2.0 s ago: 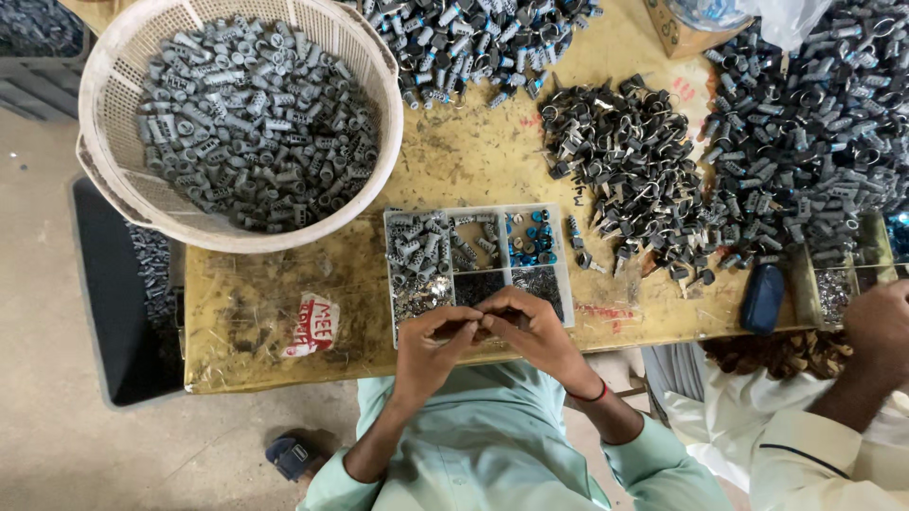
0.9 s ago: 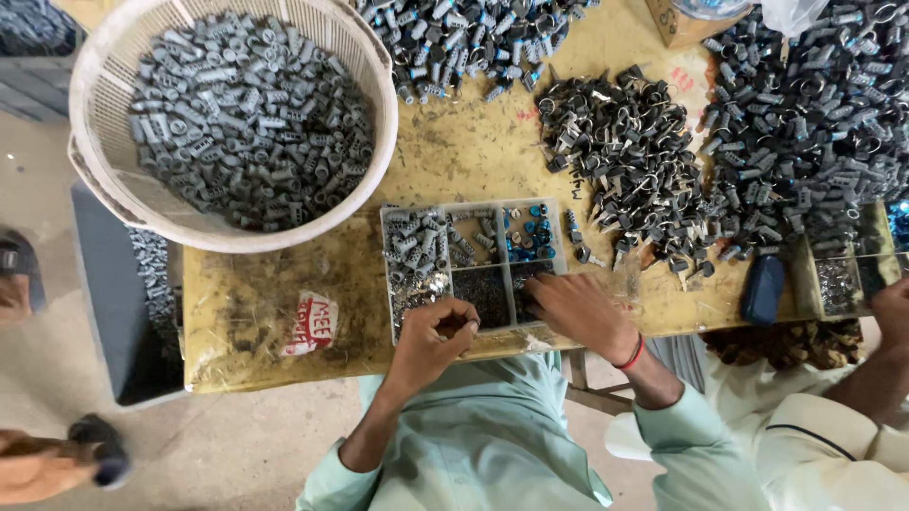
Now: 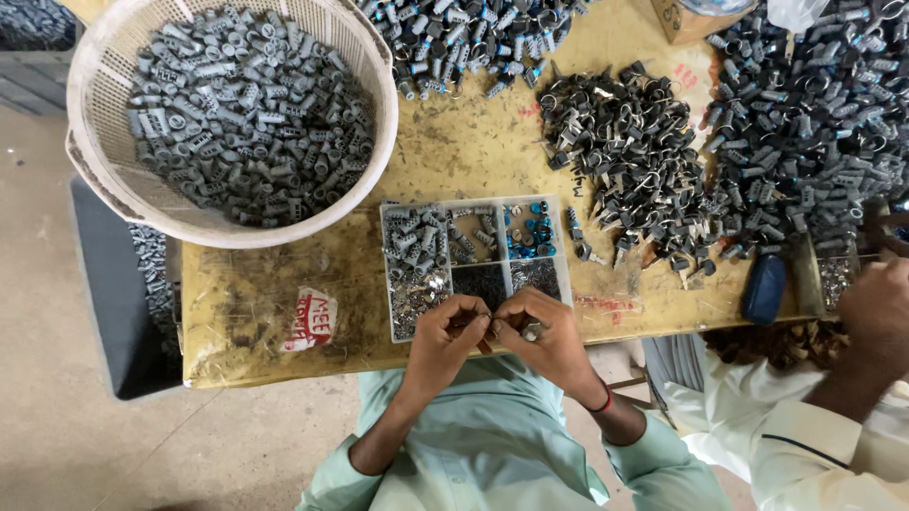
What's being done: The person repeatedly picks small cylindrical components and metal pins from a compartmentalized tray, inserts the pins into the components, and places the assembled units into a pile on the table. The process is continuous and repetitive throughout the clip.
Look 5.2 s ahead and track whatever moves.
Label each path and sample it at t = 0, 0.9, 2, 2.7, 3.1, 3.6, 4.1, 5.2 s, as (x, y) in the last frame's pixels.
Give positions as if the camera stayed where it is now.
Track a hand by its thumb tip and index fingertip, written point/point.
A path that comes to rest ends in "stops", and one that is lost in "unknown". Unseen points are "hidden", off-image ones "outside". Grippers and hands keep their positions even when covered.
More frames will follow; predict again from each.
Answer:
tiny metal lock shutter: (489, 319) (482, 326) (475, 332) (475, 340) (485, 325) (487, 323) (475, 335) (471, 310)
left hand: (483, 318)/(488, 316) (478, 328)/(483, 326) (475, 336)/(479, 331) (475, 340)/(478, 339) (478, 327)/(482, 323) (481, 325)/(481, 322) (472, 339)/(476, 337) (466, 313)/(471, 313)
right hand: (499, 326)/(503, 319) (503, 331)/(494, 318) (487, 340)/(479, 325) (488, 342)/(482, 332) (492, 333)/(500, 309) (491, 329)/(501, 307) (486, 340)/(476, 330) (493, 299)/(478, 273)

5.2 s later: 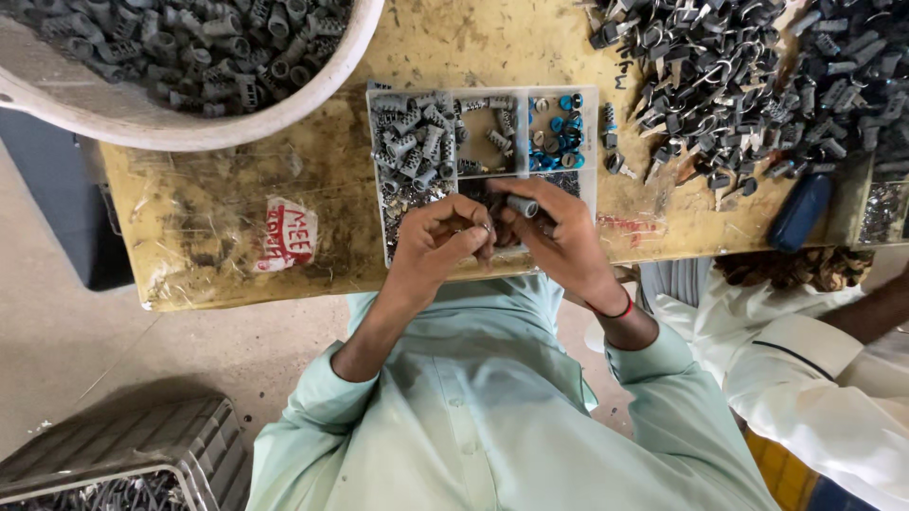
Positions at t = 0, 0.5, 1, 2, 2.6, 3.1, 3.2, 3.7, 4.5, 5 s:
key pair with lock cylinder attached: (612, 150) (612, 150) (612, 150) (612, 150) (612, 150) (612, 150) (612, 150) (612, 150) (612, 150) (641, 167)
gray slotted lock cylinder: (521, 206) (506, 232) (499, 243) (485, 238) (506, 238) (500, 252) (496, 256) (478, 236) (464, 259) (487, 242)
blue lock cap: hidden hidden hidden (557, 127) (516, 236) (503, 235) (500, 235) (486, 234) (471, 259) (494, 242)
tiny metal lock shutter: (483, 230) (494, 242) (489, 247) hidden hidden hidden hidden hidden hidden hidden
left hand: (477, 234)/(482, 233) (492, 243)/(491, 240) (485, 251)/(481, 252) (485, 251)/(480, 235) (480, 261)/(503, 245) (491, 263)/(498, 232) (498, 263)/(506, 235) (479, 244)/(483, 224) (466, 264)/(475, 246) (481, 249)/(494, 230)
right hand: (509, 218)/(494, 186) (512, 238)/(511, 210) (508, 244)/(498, 227) (561, 137)/(565, 127) (527, 236)/(523, 230) (513, 247)/(513, 229) (507, 251)/(505, 229) (661, 162)/(688, 140) (656, 208)/(663, 194) (629, 167)/(638, 157)

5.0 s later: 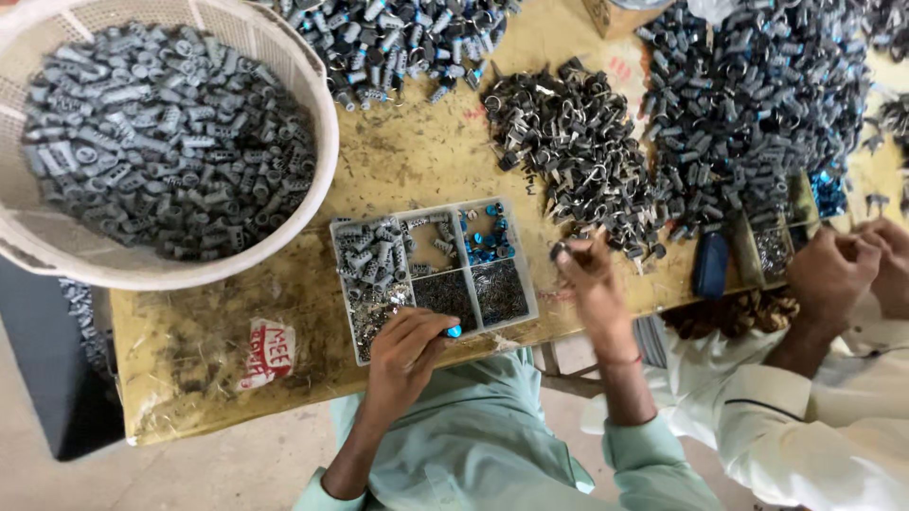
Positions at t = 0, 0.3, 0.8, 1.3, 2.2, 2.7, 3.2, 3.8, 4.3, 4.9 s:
key pair with lock cylinder attached: (562, 251) (456, 307) (465, 318) hidden hidden hidden hidden hidden hidden hidden
left hand: (444, 340)/(450, 320) (461, 335)/(457, 318) (455, 335)/(452, 317) (417, 348)/(408, 347) (398, 342)/(389, 341) (422, 335)/(425, 326) (436, 328)/(434, 317) (440, 331)/(441, 320) (444, 333)/(445, 321) (434, 330)/(432, 324)
right hand: (558, 253)/(562, 244) (469, 314)/(497, 306) (462, 365)/(474, 318) (495, 280)/(493, 235) (447, 315)/(449, 302) (459, 306)/(458, 300) (454, 325)/(453, 318) (454, 324)/(455, 320) (457, 337)/(465, 321) (502, 288)/(503, 270)

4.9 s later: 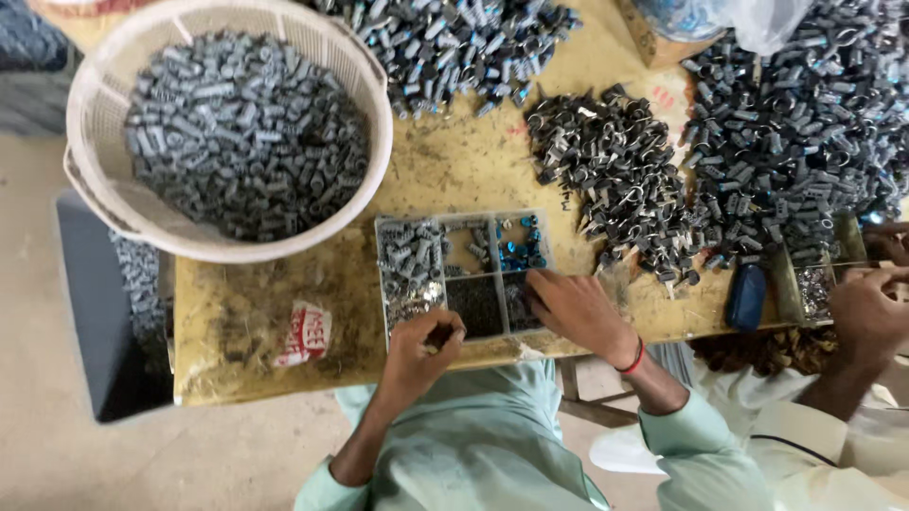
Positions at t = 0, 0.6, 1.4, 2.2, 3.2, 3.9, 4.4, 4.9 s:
gray slotted lock cylinder: hidden hidden hidden hidden (467, 273) (465, 328) (473, 333) (477, 329)
tiny metal lock shutter: (479, 337) (479, 337) (476, 344) (474, 352) (454, 330) (461, 339) (467, 341) (469, 335)
left hand: (461, 335)/(459, 330) (474, 339)/(476, 337) (472, 344)/(475, 343) (469, 355)/(470, 350) (449, 331)/(457, 330) (464, 343)/(460, 347) stops
right hand: (530, 302)/(532, 285) (493, 355)/(489, 337) (486, 353)/(486, 349) (484, 362)/(487, 346) (473, 277)/(471, 268) (504, 346)/(469, 319) (506, 343)/(477, 325) (504, 337)/(479, 320)

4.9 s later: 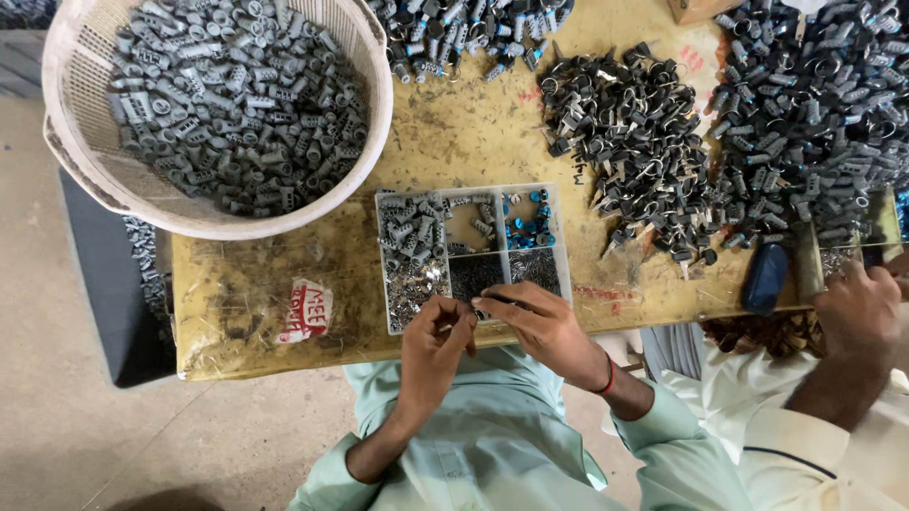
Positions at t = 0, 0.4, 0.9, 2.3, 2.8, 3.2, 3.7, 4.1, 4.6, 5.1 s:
gray slotted lock cylinder: (480, 309) (481, 315) (482, 301) (477, 311) (474, 311) (481, 315) (473, 311) (467, 308) stops
blue lock cap: hidden hidden hidden (538, 197) (545, 218) (489, 314) (481, 310) (475, 306) stops
left hand: (466, 318)/(466, 321) (466, 323)/(466, 326) (485, 325)/(478, 306) (473, 321)/(476, 312) (470, 318)/(471, 312) (463, 333)/(479, 316) (465, 334)/(475, 311) (478, 326)/(478, 307) (464, 307)/(461, 289) (471, 316)/(467, 294)
right hand: (508, 318)/(482, 301) (509, 323)/(481, 311) (487, 327)/(485, 304) (544, 215)/(542, 203) (551, 229)/(547, 204) (506, 308)/(492, 295) (488, 315)/(493, 310) (499, 321)/(488, 304) (597, 249)/(604, 218) (636, 267)/(617, 239)

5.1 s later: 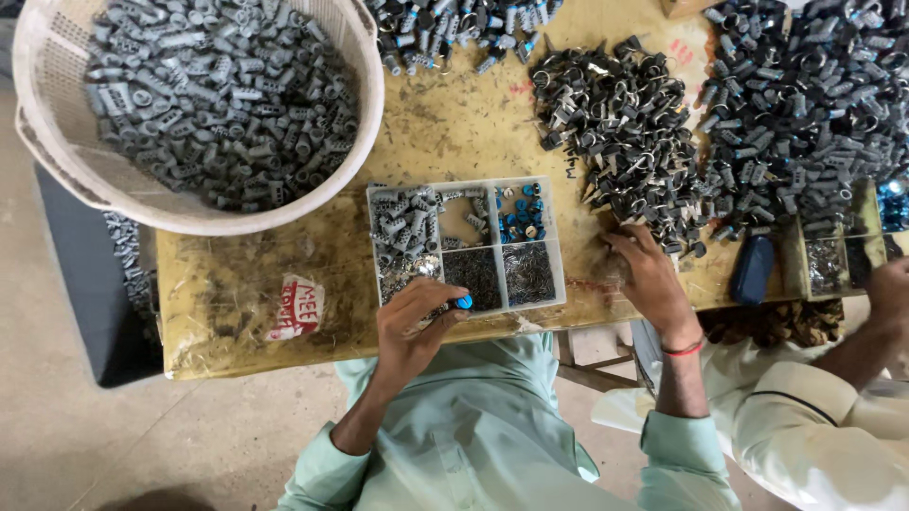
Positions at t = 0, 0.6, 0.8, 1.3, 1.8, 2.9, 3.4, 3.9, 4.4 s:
gray slotted lock cylinder: (456, 304) (453, 305) (451, 303) (470, 306) (467, 312) hidden (561, 229) stops
blue lock cap: (463, 302) (461, 303) (458, 301) (478, 304) (473, 311) hidden (565, 235) stops
pair of black-headed keys: hidden (617, 247) (615, 246) (534, 290) (488, 302) hidden (580, 247) stops
left hand: (465, 313)/(461, 291) (462, 314)/(461, 291) (460, 311)/(458, 289) (471, 309)/(473, 287) (470, 315)/(469, 292) (413, 306)/(407, 295) (417, 305)/(408, 303) (412, 302)/(410, 295) (448, 308)/(449, 293)
right hand: (626, 262)/(608, 235) (623, 245)/(615, 232) (624, 251)/(617, 233) (551, 291)/(541, 277) (508, 314)/(495, 283) (585, 243)/(561, 236) (468, 296)/(470, 280) (479, 291)/(477, 280) (479, 284)/(478, 276)

